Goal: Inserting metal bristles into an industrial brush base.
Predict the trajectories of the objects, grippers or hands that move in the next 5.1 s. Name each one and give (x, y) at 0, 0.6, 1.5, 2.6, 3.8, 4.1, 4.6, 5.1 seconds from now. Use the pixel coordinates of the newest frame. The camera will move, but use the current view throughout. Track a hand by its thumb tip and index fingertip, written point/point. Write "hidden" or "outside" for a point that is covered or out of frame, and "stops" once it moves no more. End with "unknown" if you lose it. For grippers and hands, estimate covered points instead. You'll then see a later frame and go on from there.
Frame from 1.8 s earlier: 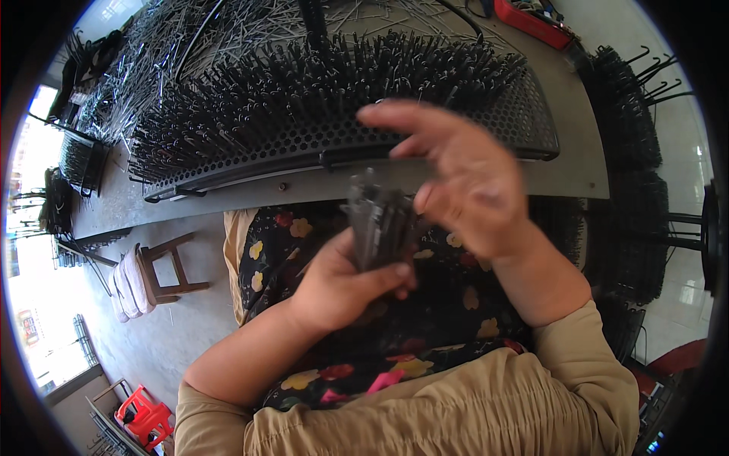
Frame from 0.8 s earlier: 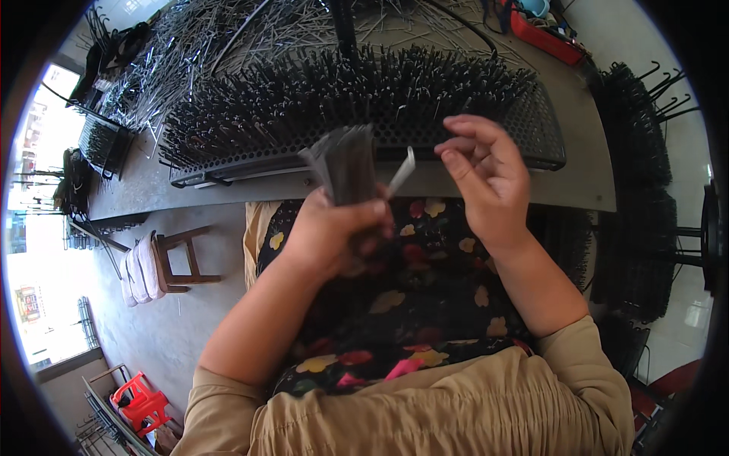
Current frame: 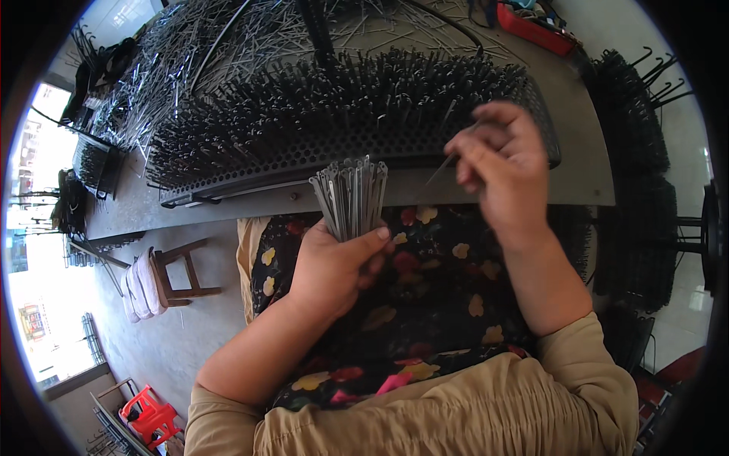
bundle of flat metal bristles: (352, 205) (371, 223) (368, 225) (378, 228) (385, 231) (387, 231) (382, 231) (375, 222)
thin metal bristle: (449, 160) (478, 107) hidden hidden hidden hidden hidden hidden
thin metal bristle: hidden hidden hidden hidden (494, 149) (511, 110) hidden hidden
left hand: (383, 232)/(382, 223) (395, 250)/(394, 242) (392, 258)/(393, 250) (402, 259)/(402, 245) (408, 262)/(407, 252) (409, 262)/(408, 252) (407, 261)/(409, 250) (402, 249)/(407, 240)
right hand: (465, 137)/(476, 113) (488, 100)/(507, 77) (494, 105)/(502, 85) (483, 136)/(494, 123) (513, 130)/(522, 121) (533, 103)/(541, 104) (429, 214)/(430, 189) (419, 222)/(425, 196)

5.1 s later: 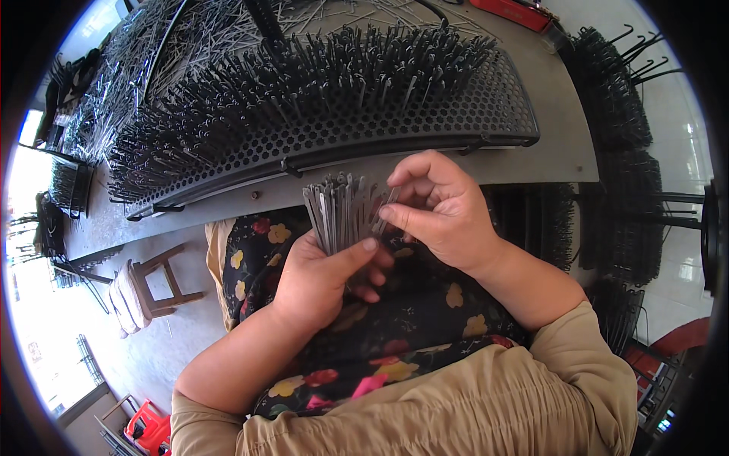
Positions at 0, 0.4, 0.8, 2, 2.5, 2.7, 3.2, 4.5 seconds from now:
bundle of flat metal bristles: (341, 217) (326, 213) (324, 213) (309, 205) (259, 219) (251, 225) (248, 223) (263, 226)
thin metal bristle: (382, 214) (374, 209) (505, 103) (476, 91) hidden hidden hidden hidden
thin metal bristle: hidden hidden hidden (356, 197) (305, 185) (273, 112) hidden hidden
left hand: (371, 244)/(376, 233) (361, 241)/(366, 231) (356, 239)/(364, 236) (342, 232)/(343, 226) (300, 243)/(304, 233) (289, 249)/(285, 233) (284, 241)/(287, 234) (296, 244)/(295, 227)
right hand: (386, 213)/(391, 185) (383, 209)/(390, 185) (486, 114)/(515, 86) (498, 82)/(496, 73) (314, 132)/(324, 107) (281, 93)/(287, 65) (292, 118)/(275, 109) (301, 123)/(284, 112)

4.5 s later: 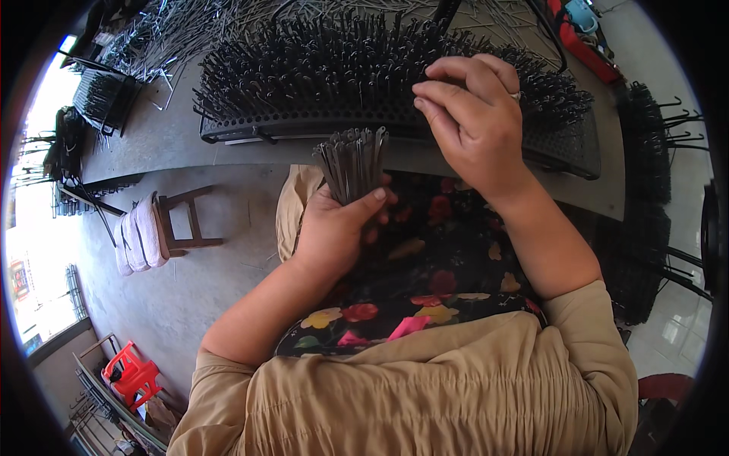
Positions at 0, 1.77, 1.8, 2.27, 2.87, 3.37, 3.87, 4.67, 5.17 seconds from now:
bundle of flat metal bristles: (353, 169) (357, 165) (357, 165) (355, 161) (367, 161) (367, 161) (367, 161) (374, 169) (373, 166)
thin metal bristle: hidden (392, 157) (392, 158) (390, 154) (448, 87) (439, 89) hidden hidden hidden
few thin metal bristles: hidden hidden hidden hidden hidden hidden hidden (403, 159) (474, 95)
left hand: (382, 190)/(380, 177) (386, 190)/(383, 188) (386, 190)/(384, 188) (387, 186)/(384, 186) (399, 189)/(395, 191) unknown
right hand: (431, 94)/(430, 82) (451, 74)/(461, 57) (449, 74)/(458, 56) (425, 100)/(425, 82) (473, 72)/(481, 68) (459, 76)/(465, 68) (447, 82)/(452, 75) (415, 155)/(412, 133) (517, 79)/(523, 71)

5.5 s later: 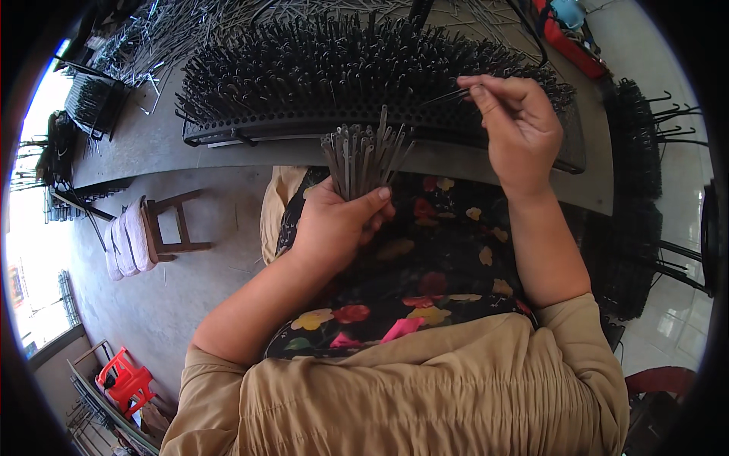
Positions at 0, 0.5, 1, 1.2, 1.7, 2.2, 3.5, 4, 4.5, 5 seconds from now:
few thin metal bristles: (447, 96) (435, 95) (428, 91) hidden hidden hidden hidden hidden hidden hidden
few thin metal bristles: hidden hidden hidden hidden hidden hidden (417, 169) (478, 101) (454, 104) hidden
right hand: (484, 86)/(486, 79) (465, 87)/(464, 82) (445, 85)/(440, 76) (445, 86)/(437, 76) (429, 96)/(432, 87) (435, 86)/(437, 80) (445, 137)/(439, 116) (518, 101)/(523, 90) (475, 104)/(473, 96) (460, 86)/(454, 68)

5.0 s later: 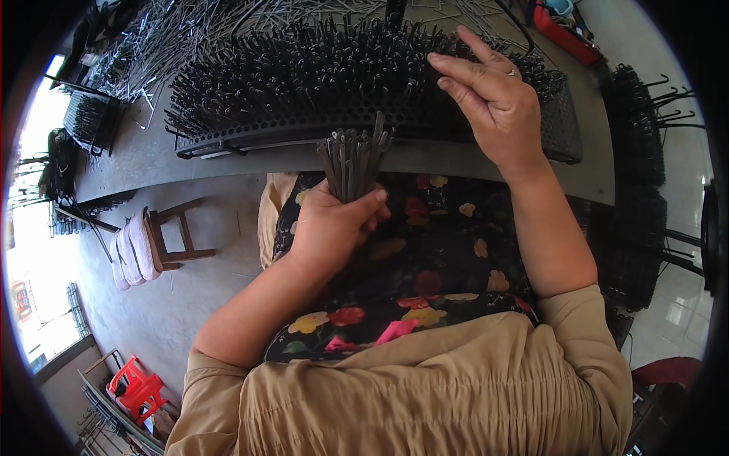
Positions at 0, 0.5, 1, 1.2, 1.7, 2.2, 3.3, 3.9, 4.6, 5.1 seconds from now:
bundle of flat metal bristles: (351, 168) (371, 175) (377, 175) (376, 173) (374, 174) (376, 174) (398, 175) (397, 177) (389, 173) (377, 166)
few thin metal bristles: hidden (406, 150) (476, 110) (470, 94) (453, 89) hidden hidden hidden hidden hidden
few thin metal bristles: hidden hidden hidden hidden hidden hidden (428, 160) (482, 98) hidden hidden
left hand: (383, 194)/(377, 194) (397, 206)/(392, 200) (399, 207)/(395, 204) (399, 204)/(393, 202) (399, 205)/(391, 201) (399, 202)/(391, 201) (417, 211)/(412, 202) (411, 207)/(405, 208) (409, 202)/(403, 200) (397, 192)/(399, 192)
right hand: (442, 81)/(435, 63) (422, 149)/(420, 131) (506, 85)/(513, 68) (494, 81)/(509, 71) (466, 85)/(470, 78) (468, 85)/(474, 78) (450, 139)/(446, 123) (511, 93)/(512, 86) (478, 93)/(471, 80) (480, 101)/(479, 87)

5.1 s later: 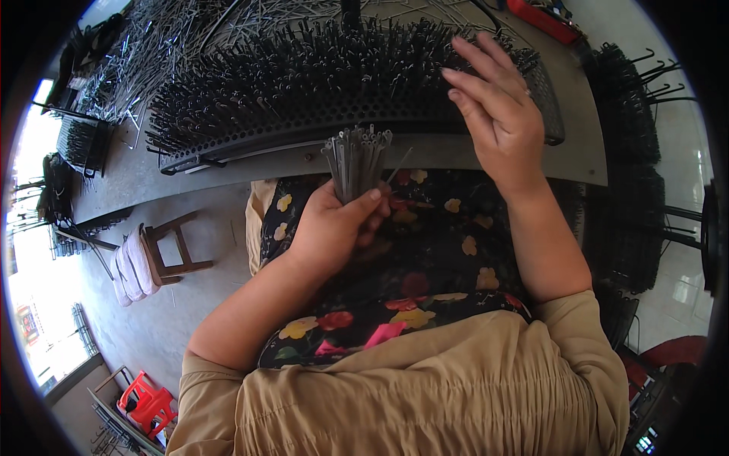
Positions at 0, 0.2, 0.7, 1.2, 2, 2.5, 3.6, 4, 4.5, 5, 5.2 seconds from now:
bundle of flat metal bristles: (357, 168) (350, 162) (363, 166) (362, 169) (360, 170) (366, 170) (376, 166) (373, 164) (372, 191) (366, 200) (362, 201)
thin metal bristle: (399, 166) (398, 168) (469, 80) hidden hidden hidden hidden hidden hidden hidden hidden
few thin metal bristles: hidden hidden hidden (397, 160) (481, 86) (479, 85) (464, 107) (463, 116) (457, 132) (453, 113) (446, 91)
left hand: (379, 191)/(381, 191) (378, 185)/(383, 182) (384, 191)/(388, 181) (386, 190)/(391, 188) (383, 191)/(386, 205) (384, 195)/(386, 203) (389, 191)/(391, 196) (388, 190)/(390, 194) (387, 214)/(390, 215) (385, 218)/(391, 221) (384, 217)/(389, 215)
right hand: (454, 91)/(451, 76) (423, 143)/(419, 127) (479, 70)/(498, 65) (410, 155)/(410, 141) (521, 74)/(531, 67) (514, 77)/(522, 75) (499, 127)/(502, 127) (489, 159)/(494, 154) (485, 190)/(493, 193) (487, 148)/(491, 139) (469, 89)/(471, 78)

